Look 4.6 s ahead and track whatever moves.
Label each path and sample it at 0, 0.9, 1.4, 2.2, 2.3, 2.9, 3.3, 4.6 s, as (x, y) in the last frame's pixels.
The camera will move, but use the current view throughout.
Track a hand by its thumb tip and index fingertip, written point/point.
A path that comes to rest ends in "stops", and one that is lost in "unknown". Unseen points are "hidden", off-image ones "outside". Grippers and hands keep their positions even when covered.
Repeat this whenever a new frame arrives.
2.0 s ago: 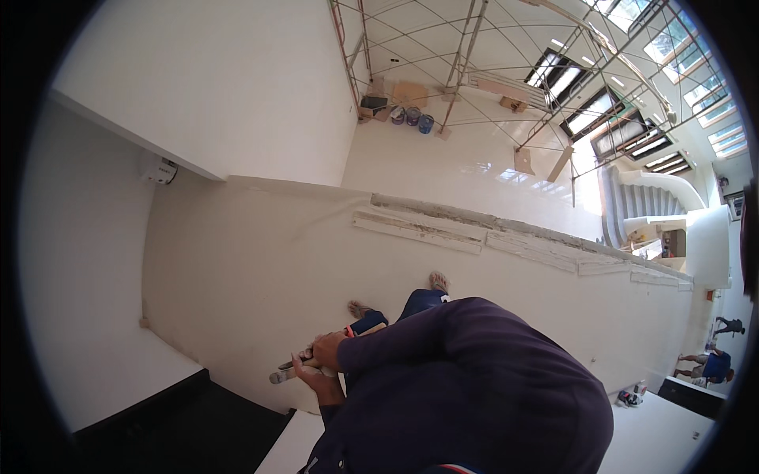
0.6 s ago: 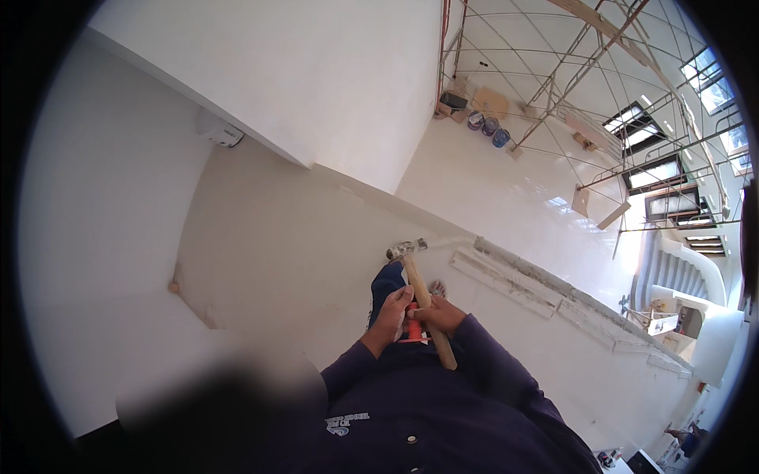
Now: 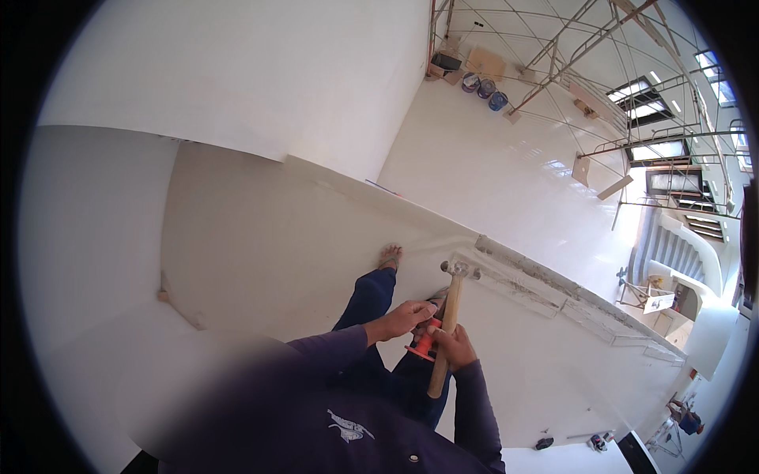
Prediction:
ball-peen hammer with wooden handle: (449, 322) (461, 260) (470, 254) (456, 257) (452, 257) (453, 254) (463, 254) (486, 322)
chisel with orange grip and hand guard: (431, 328) (452, 260) (421, 239) (438, 246) (440, 247) (440, 252) (444, 261) (498, 247)
left hand: (433, 305)/(439, 317) (461, 248)/(459, 258) (432, 234)/(425, 242) (440, 231)/(441, 241) (442, 234)/(442, 243) (445, 238)/(446, 247) (441, 253)/(437, 250) (504, 257)/(502, 254)
right hand: (431, 328)/(427, 325) (454, 263)/(452, 260) (460, 261)/(464, 261) (440, 267)/(448, 261) (437, 267)/(445, 261) (441, 262)/(446, 262) (448, 261)/(453, 261) (486, 316)/(486, 317)

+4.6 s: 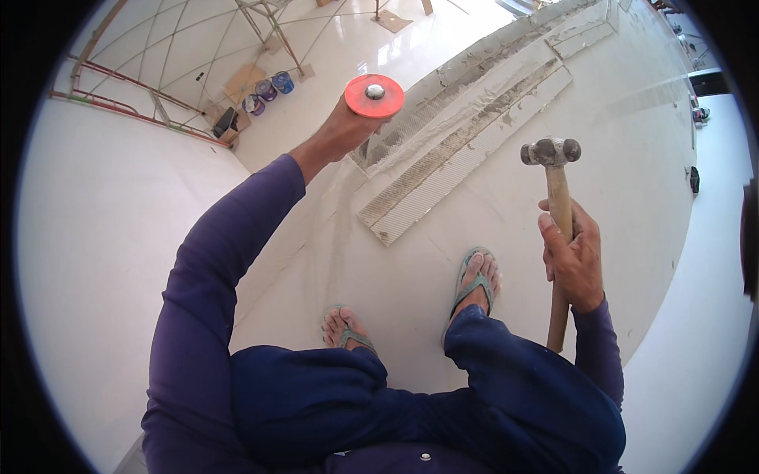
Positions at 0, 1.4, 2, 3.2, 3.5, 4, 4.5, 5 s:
ball-peen hammer with wooden handle: (561, 225) (243, 77) (358, 69) (392, 80) (415, 66) (425, 73) (433, 89) (445, 65)
chisel with orange grip and hand guard: (369, 113) (382, 115) (380, 109) (388, 104) (392, 103) stops
left hand: (400, 104)/(391, 107) (403, 113)/(405, 103) (406, 109)/(403, 99) (413, 105)/(410, 94) stops
right hand: (544, 217)/(546, 215) (432, 105)/(453, 108) (456, 86)/(470, 100) (443, 98)/(461, 110) (454, 73)/(469, 93) (453, 81)/(470, 97) stops

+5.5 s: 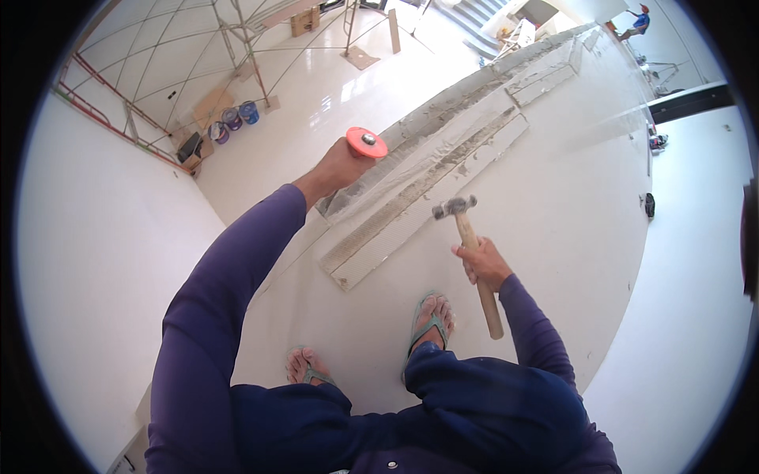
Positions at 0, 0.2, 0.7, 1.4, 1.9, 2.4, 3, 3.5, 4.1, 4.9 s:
ball-peen hammer with wooden handle: (476, 258) (473, 276) (460, 271) stops
chisel with orange grip and hand guard: (357, 156) (353, 157) (347, 158) (351, 173) (361, 172) (368, 173) (371, 177) (365, 184) stops
left hand: (376, 157)/(374, 150) (373, 158)/(371, 151) (368, 159)/(367, 153) (320, 199)/(304, 182) (297, 270)/(260, 234) stops
right hand: (453, 247)/(466, 252) (456, 268)/(464, 272) (433, 230)/(449, 219) (345, 142)/(354, 138) (367, 146)/(376, 144) (376, 150)/(390, 149) (392, 170)/(387, 166) (372, 187)/(371, 185) (369, 185)/(368, 182) (371, 188)/(376, 185)

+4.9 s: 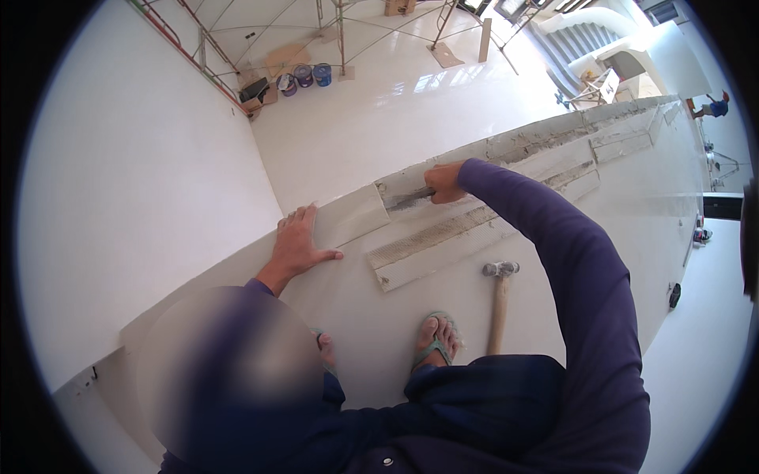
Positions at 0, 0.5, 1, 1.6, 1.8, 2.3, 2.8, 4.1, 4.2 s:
chisel with orange grip and hand guard: (434, 190) (430, 190) (425, 194) (430, 185) (429, 190) (429, 193) (424, 184) (444, 194) (452, 193)
right hand: (438, 195)/(443, 193) (440, 196)/(447, 189) (443, 192)/(453, 190) (444, 187)/(452, 180) (445, 190)/(453, 184) (444, 191)/(452, 185) (426, 193)/(432, 179) (431, 200)/(453, 194) (441, 199)/(460, 193)

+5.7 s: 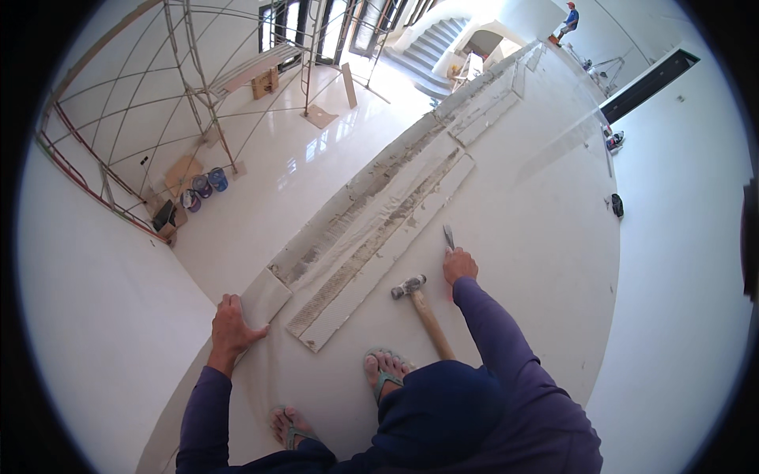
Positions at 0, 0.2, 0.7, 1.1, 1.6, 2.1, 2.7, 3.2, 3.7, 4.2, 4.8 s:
long beige tile strip: (199, 370) (199, 370) (199, 370) (199, 370) (201, 364) (210, 366) (200, 386) (210, 390) (215, 402) (236, 424) (237, 416)
left hand: (264, 330)/(238, 307) (264, 331)/(238, 307) (264, 330)/(238, 307) (265, 329)/(240, 306) (262, 332)/(237, 309) (194, 347)/(186, 345) (186, 373)/(183, 389) (206, 378)/(194, 395) (198, 429)/(187, 434) (228, 468)/(214, 462) (235, 464)/(208, 437)
right hand: (446, 248)/(454, 256) (447, 245)/(458, 244) (446, 234)/(456, 227) (303, 259)/(310, 245) (254, 281)/(266, 263) (268, 279)/(279, 263) (271, 268)/(280, 257) (297, 274)/(304, 255) (284, 327)/(285, 312) (307, 358)/(302, 358) (310, 360)/(292, 355)

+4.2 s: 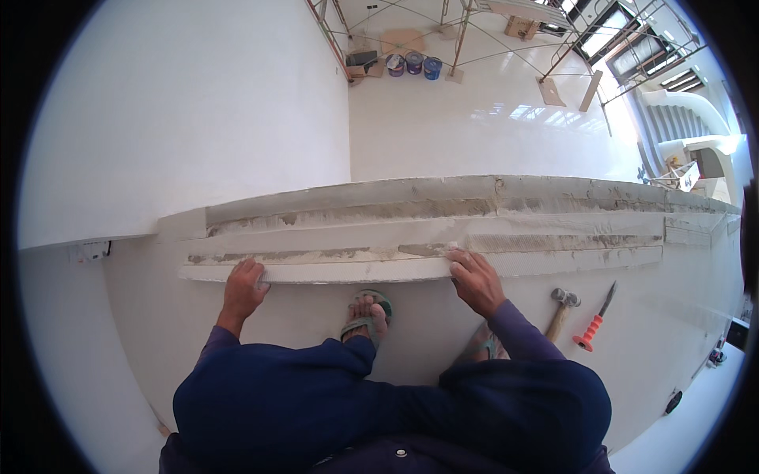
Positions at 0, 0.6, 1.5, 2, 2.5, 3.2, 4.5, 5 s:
ball-peen hammer with wooden handle: (556, 325) (556, 325) (556, 325) (556, 325) (556, 325) (556, 325) (542, 335) (491, 362)
chisel with orange grip and hand guard: (598, 319) (598, 319) (598, 319) (598, 319) (598, 319) (606, 312) (427, 308) (379, 178)
long beige tile strip: (326, 264) (330, 257) (326, 251) (320, 246) (334, 251) (333, 255) (377, 265) (377, 265)
left hand: (266, 287)/(261, 273) (276, 289)/(279, 249) (274, 290)/(274, 251) (272, 291)/(271, 252) (275, 292)/(276, 253) (280, 290)/(280, 258) (422, 316)/(411, 313) (397, 215)/(398, 209)
right hand: (454, 273)/(454, 270) (450, 275)/(443, 259) (531, 270)/(533, 230) (530, 279)/(528, 241) (533, 273)/(528, 236) (589, 298)/(612, 292) (532, 337)/(550, 340) (480, 371)/(492, 373)

